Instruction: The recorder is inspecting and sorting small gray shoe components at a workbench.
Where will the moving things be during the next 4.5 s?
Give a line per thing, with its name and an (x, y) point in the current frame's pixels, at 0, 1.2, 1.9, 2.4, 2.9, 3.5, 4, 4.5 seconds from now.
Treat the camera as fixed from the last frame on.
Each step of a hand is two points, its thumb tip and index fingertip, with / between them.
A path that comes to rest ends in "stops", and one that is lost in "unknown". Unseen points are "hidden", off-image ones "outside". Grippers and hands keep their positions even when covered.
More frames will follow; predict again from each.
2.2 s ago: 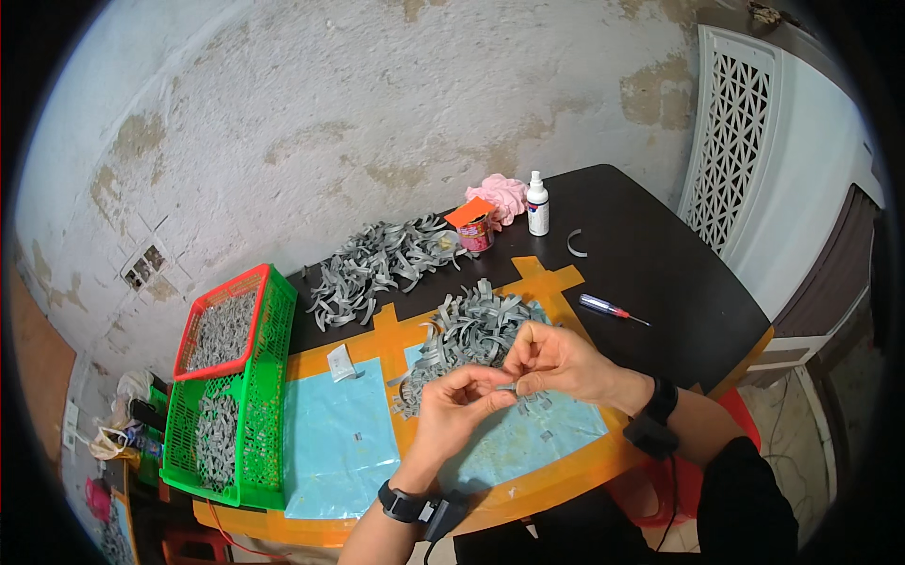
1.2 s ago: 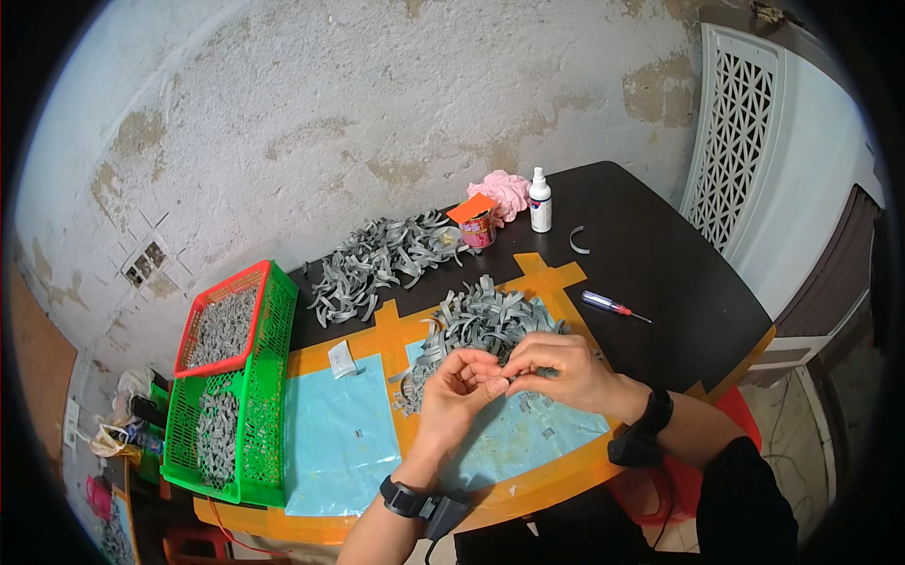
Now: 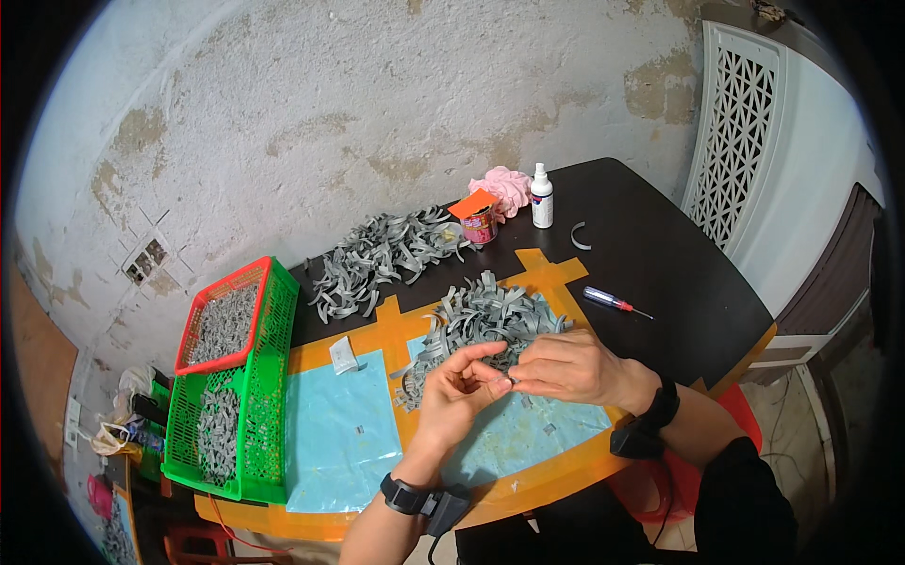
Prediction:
curved gray shoe component: hidden hidden hidden hidden (498, 364) (510, 365) (536, 338) (537, 341)
left hand: (513, 385)/(504, 347) (514, 383)/(520, 351) (218, 386)/(211, 376) (492, 352)/(494, 347) (478, 363)/(480, 352) (503, 373)/(495, 348) (497, 380)/(493, 369) (504, 391)/(506, 375)
right hand: (527, 383)/(527, 371) (530, 389)/(528, 375) (531, 343)/(533, 336) (524, 353)/(527, 349) (524, 365)/(520, 352) (519, 362)/(516, 359) (525, 351)/(523, 344) (523, 352)/(523, 349)

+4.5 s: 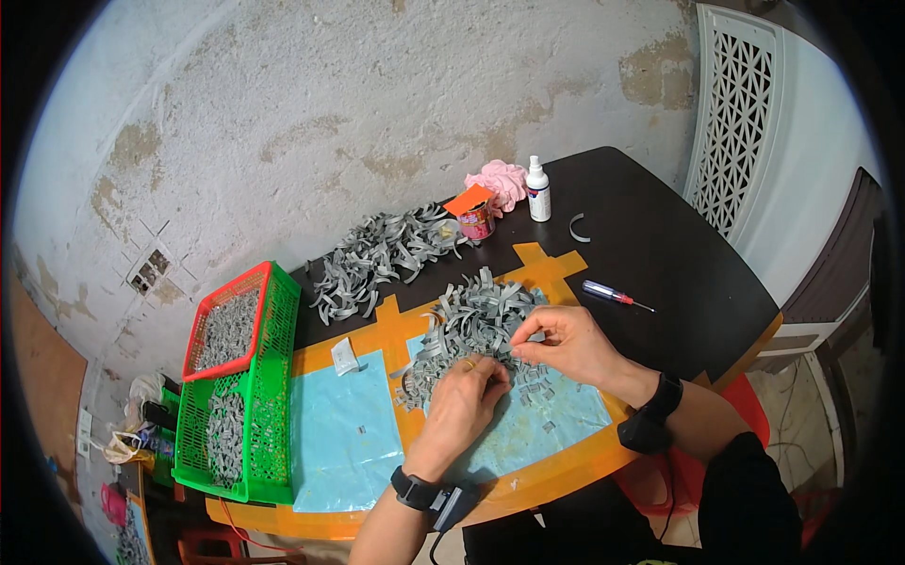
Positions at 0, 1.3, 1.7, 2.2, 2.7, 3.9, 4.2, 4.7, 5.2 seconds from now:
curved gray shoe component: (534, 338) (530, 345) (532, 343) (531, 343) (529, 346) (512, 351) (510, 365) (509, 357) (505, 366)
left hand: (504, 388)/(506, 373) (502, 367)/(503, 357) (486, 358)/(481, 338) (496, 362)/(484, 337) (502, 366)/(493, 344) (505, 373)/(501, 349) (511, 374)/(505, 349) (500, 367)/(504, 351) (513, 374)/(512, 352)

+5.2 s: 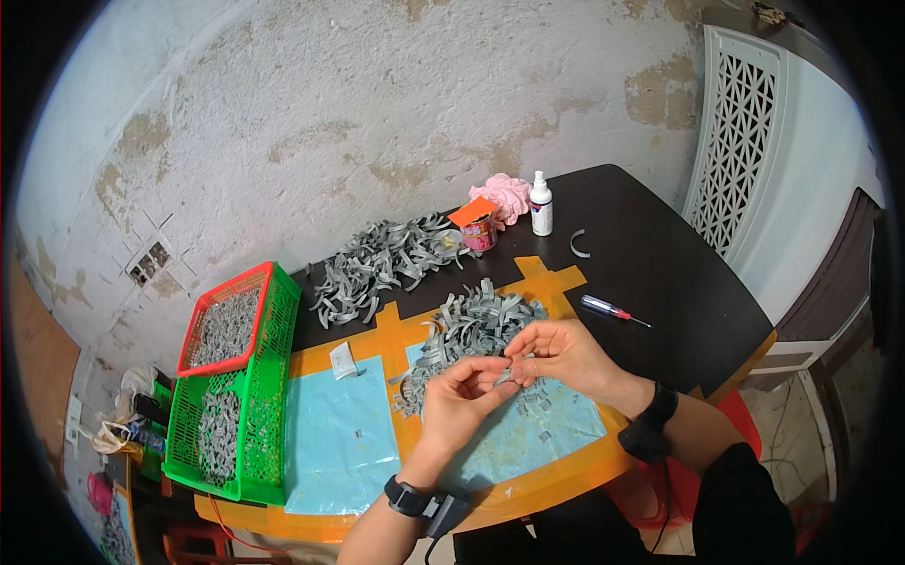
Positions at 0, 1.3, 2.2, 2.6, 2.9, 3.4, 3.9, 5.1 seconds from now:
curved gray shoe component: (503, 376) (509, 368) (507, 378) (504, 367) (503, 374) (515, 364) (511, 381) (518, 390)
left hand: (512, 384)/(511, 362) (498, 372)/(506, 355) (513, 385)/(514, 367) (504, 379)/(504, 360) (509, 382)/(509, 362) (498, 373)/(502, 359) (506, 380)/(510, 372) (516, 391)/(515, 382)
right hand: (520, 365)/(515, 355) (528, 363)/(534, 364) (538, 370)/(521, 365) (529, 366)/(514, 359) (520, 371)/(511, 347) (529, 354)/(513, 337) (533, 380)/(524, 379) (532, 387)/(527, 385)

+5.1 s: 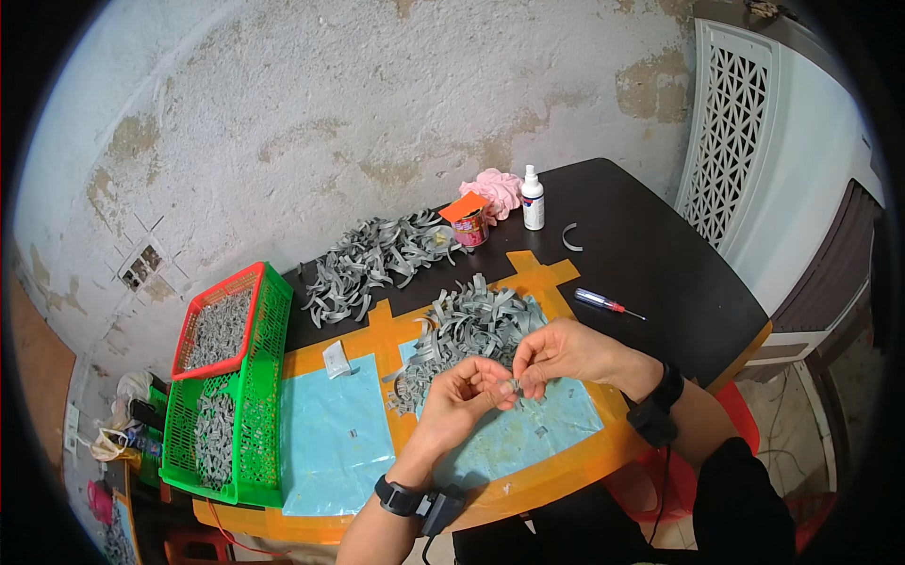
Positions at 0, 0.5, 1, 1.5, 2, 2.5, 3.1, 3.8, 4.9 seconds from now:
curved gray shoe component: (513, 386) (504, 378) (498, 372) (491, 375) (479, 365) (507, 374) stops
left hand: (511, 387)/(509, 377) (501, 375)/(505, 370) (496, 375)/(499, 361) (501, 386)/(502, 365) (497, 376)/(497, 360) (508, 382)/(510, 366) (509, 383)/(508, 367) (502, 385)/(498, 368) (501, 381)/(501, 364)
right hand: (527, 382)/(522, 380) (519, 372)/(518, 377) (524, 376)/(522, 376) (518, 377)/(516, 379) (521, 370)/(508, 363) (520, 368)/(516, 365) (523, 367)/(522, 367) (518, 372)/(511, 372) (516, 371)/(510, 353)

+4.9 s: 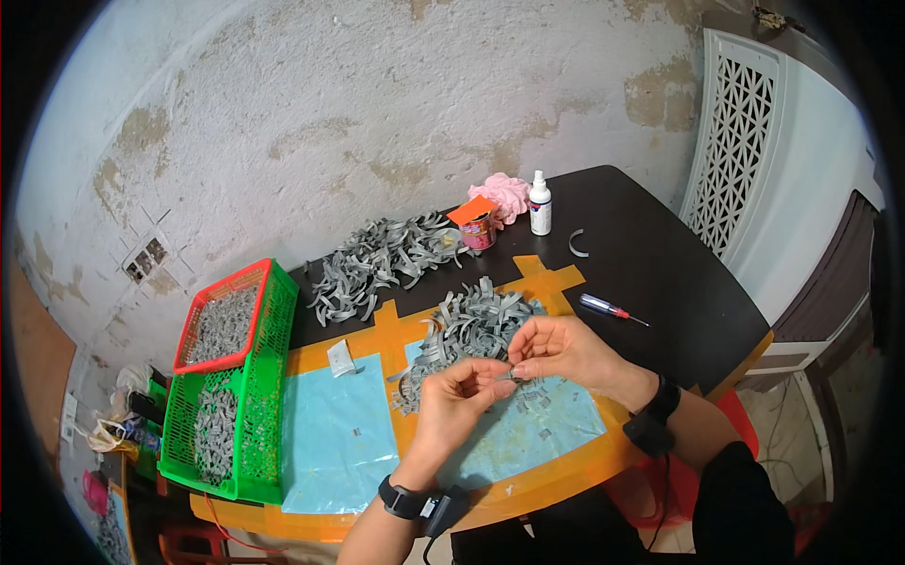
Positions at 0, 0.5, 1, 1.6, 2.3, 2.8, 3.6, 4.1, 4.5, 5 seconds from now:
right hand: (522, 373)/(516, 355) (523, 376)/(520, 345) (523, 375)/(519, 354) (524, 382)/(524, 360) (525, 377)/(527, 358) (527, 374)/(520, 352) (523, 381)/(524, 358) (525, 369)/(540, 345) (525, 375)/(538, 346) (521, 379)/(532, 356)

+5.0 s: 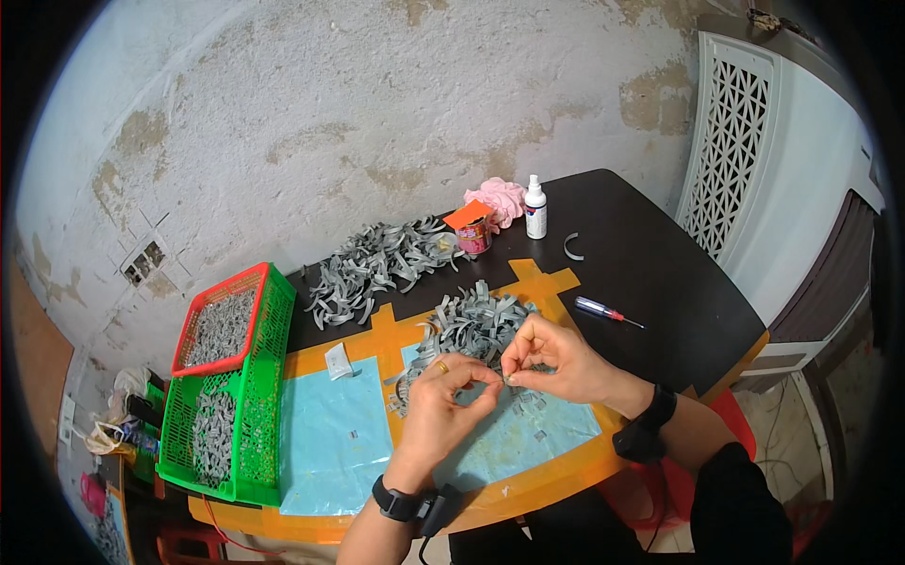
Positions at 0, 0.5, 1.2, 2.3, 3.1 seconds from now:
left hand: (497, 389)/(495, 380) (496, 383)/(492, 381) (484, 374)/(484, 371) (487, 373)/(487, 374) (208, 416)/(206, 414)
right hand: (516, 381)/(527, 358) (514, 381)/(505, 366) (521, 369)/(515, 341) (520, 375)/(511, 361) (547, 329)/(544, 327)

